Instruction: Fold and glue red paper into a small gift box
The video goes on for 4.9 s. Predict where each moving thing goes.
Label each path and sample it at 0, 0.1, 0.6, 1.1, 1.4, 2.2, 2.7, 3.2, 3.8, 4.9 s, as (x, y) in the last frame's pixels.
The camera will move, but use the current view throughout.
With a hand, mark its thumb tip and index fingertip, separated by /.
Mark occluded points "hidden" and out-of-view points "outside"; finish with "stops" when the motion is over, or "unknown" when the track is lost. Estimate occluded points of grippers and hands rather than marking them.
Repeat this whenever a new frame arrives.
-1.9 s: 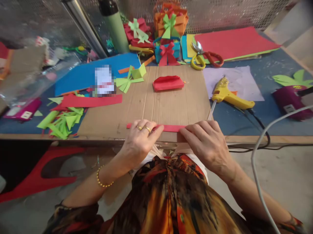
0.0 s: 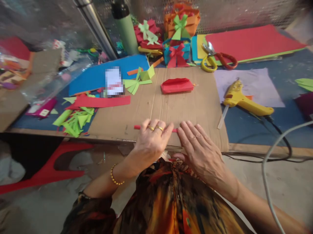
narrow folded red paper strip: (174, 131) (173, 131) (170, 131) (169, 132) (167, 132) (165, 131) (168, 146) (173, 137) (172, 132) (175, 91)
yellow hot glue gun: (243, 100) (243, 100) (243, 100) (243, 100) (243, 100) (243, 100) (243, 100) (243, 100) (243, 100) (226, 96)
left hand: (169, 133)/(172, 125) (165, 137)/(170, 127) (160, 144)/(166, 131) (155, 144)/(160, 129) (141, 144)/(144, 129) (137, 144)/(143, 130) (140, 147)/(145, 144) (145, 131)/(148, 137) (180, 126)/(175, 122) (187, 83)/(183, 90)
right hand: (174, 151)/(177, 127) (174, 153)/(177, 128) (180, 150)/(178, 130) (178, 149)/(177, 129) (181, 148)/(178, 130) (186, 147)/(178, 131) (200, 153)/(187, 145) (198, 143)/(196, 147) (199, 115)/(205, 121) (231, 104)/(232, 100)

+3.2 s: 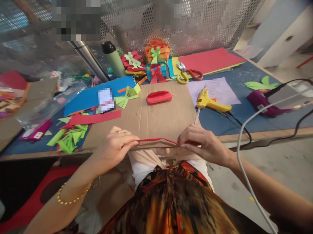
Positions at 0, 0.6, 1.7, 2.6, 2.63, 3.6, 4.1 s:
narrow folded red paper strip: (160, 139) (156, 134) (157, 101) (157, 103) stops
yellow hot glue gun: (209, 103) (209, 103) (203, 101) (193, 76) (193, 76) (192, 81) (192, 83)
left hand: (136, 137)/(139, 143) (162, 128)/(160, 126) (166, 94)/(164, 100) (163, 94)/(163, 99) (164, 94)/(164, 99) (165, 96)/(165, 102) (165, 96)/(165, 102)
right hand: (181, 141)/(181, 146) (174, 117)/(181, 121) (206, 106)/(207, 103) (191, 78)/(189, 94) (191, 78)/(188, 94) (188, 84)/(191, 99) (188, 86)/(192, 101)

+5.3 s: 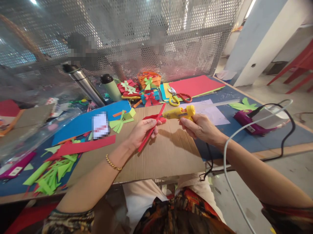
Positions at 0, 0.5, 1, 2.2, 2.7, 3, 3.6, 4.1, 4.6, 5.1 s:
narrow folded red paper strip: (152, 129) (155, 129) (155, 129) (155, 128) (157, 131) (159, 133) (157, 139) (154, 146) (154, 146) (160, 143)
yellow hot glue gun: (181, 112) (176, 118) (175, 121) (204, 104) (201, 112) (199, 119) stops
left hand: (159, 120)/(161, 125) (160, 121)/(160, 125) (160, 121)/(160, 125) (159, 123)/(161, 125) (164, 124)/(163, 129) (167, 128)/(165, 133) (169, 129)/(165, 135) (169, 132)/(167, 136) (164, 124)/(162, 130) (163, 123)/(158, 129)
right hand: (178, 118)/(184, 128) (176, 123)/(184, 132) (175, 127)/(184, 134) (200, 110)/(206, 114) (182, 114)/(183, 117) (159, 122)/(167, 125) (166, 116)/(175, 122) (164, 117)/(173, 125) (157, 126)/(164, 137) (157, 132)/(163, 140)

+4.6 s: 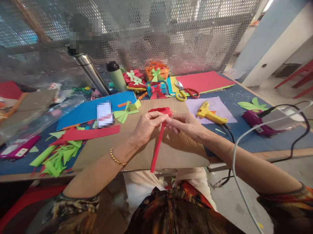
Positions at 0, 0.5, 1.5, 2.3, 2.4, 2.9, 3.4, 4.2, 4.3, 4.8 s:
narrow folded red paper strip: (160, 138) (165, 136) (163, 122) (165, 116) (165, 116) (164, 116) (181, 110) (185, 119) (188, 121) (193, 125)
left hand: (172, 116)/(169, 122) (170, 116)/(165, 121) (166, 113)/(162, 117) (173, 119)/(168, 123) (172, 119)/(168, 122) (172, 120)/(166, 124) (151, 105)/(151, 108) (162, 102)/(158, 106) (165, 103)/(161, 108) (167, 106)/(163, 110)
right hand: (164, 119)/(170, 130) (163, 125)/(168, 133) (161, 128)/(169, 137) (163, 125)/(164, 132) (163, 124)/(165, 132) (159, 106)/(167, 116) (175, 97)/(181, 106) (171, 103)/(171, 115) (169, 106)/(174, 118) (168, 112)/(164, 110)

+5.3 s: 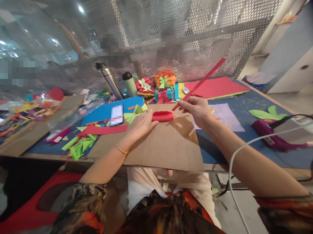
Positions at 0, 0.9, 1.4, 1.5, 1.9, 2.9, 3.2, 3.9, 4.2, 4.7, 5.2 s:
narrow folded red paper strip: (199, 84) (187, 93) (178, 94) (176, 96) (180, 97) (180, 100) (183, 97) (180, 105) (180, 104) (182, 100) (180, 101)
small folded red paper box: (162, 116) (163, 131) (155, 130) (154, 131) (151, 134) (153, 144) (152, 144) stops
left hand: (156, 122)/(154, 118) (161, 122)/(159, 119) (155, 123)/(162, 117) (154, 124)/(160, 118) (151, 126)/(161, 124) (167, 131)/(166, 128) (167, 124)/(165, 128) (168, 129)/(167, 128) (168, 129)/(165, 131) stops
right hand: (176, 101)/(180, 105) (174, 106)/(176, 110) (167, 118)/(168, 122) (167, 119)/(166, 122) (165, 115)/(168, 121) (165, 114)/(170, 120) (163, 117)/(166, 120) (163, 116)/(172, 124) (162, 116)/(171, 124) (162, 115)/(171, 125) (163, 116)/(168, 124)

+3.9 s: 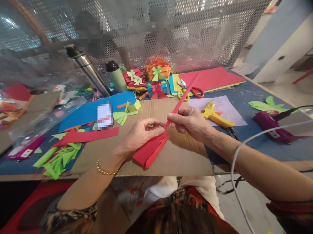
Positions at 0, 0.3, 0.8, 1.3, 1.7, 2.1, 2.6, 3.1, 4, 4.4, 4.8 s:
narrow folded red paper strip: (181, 101) (182, 100) (184, 95) (182, 96) (180, 99) (179, 99) (184, 95) (187, 94) (188, 95) (186, 91) (194, 90)
small folded red paper box: (151, 150) (153, 150) (152, 151) (151, 152) (149, 151) (149, 153) (150, 154) (153, 151) (153, 154) (153, 154) (157, 143)
left hand: (169, 131)/(166, 128) (169, 130)/(165, 132) (169, 128)/(166, 131) (170, 130)/(164, 132) (168, 129)/(163, 132) (168, 130)/(163, 133) (169, 132)/(168, 133) (167, 130)/(170, 134) (168, 131)/(167, 135) (168, 130)/(168, 134) (165, 123)/(167, 122)
right hand: (164, 116)/(172, 124) (162, 117)/(172, 124) (162, 116)/(172, 125) (163, 116)/(168, 124) (166, 110)/(170, 120) (171, 102)/(173, 112) (171, 102)/(178, 112) (169, 109)/(171, 117) (171, 111)/(170, 117) (169, 113)/(171, 118) (168, 113)/(174, 118)

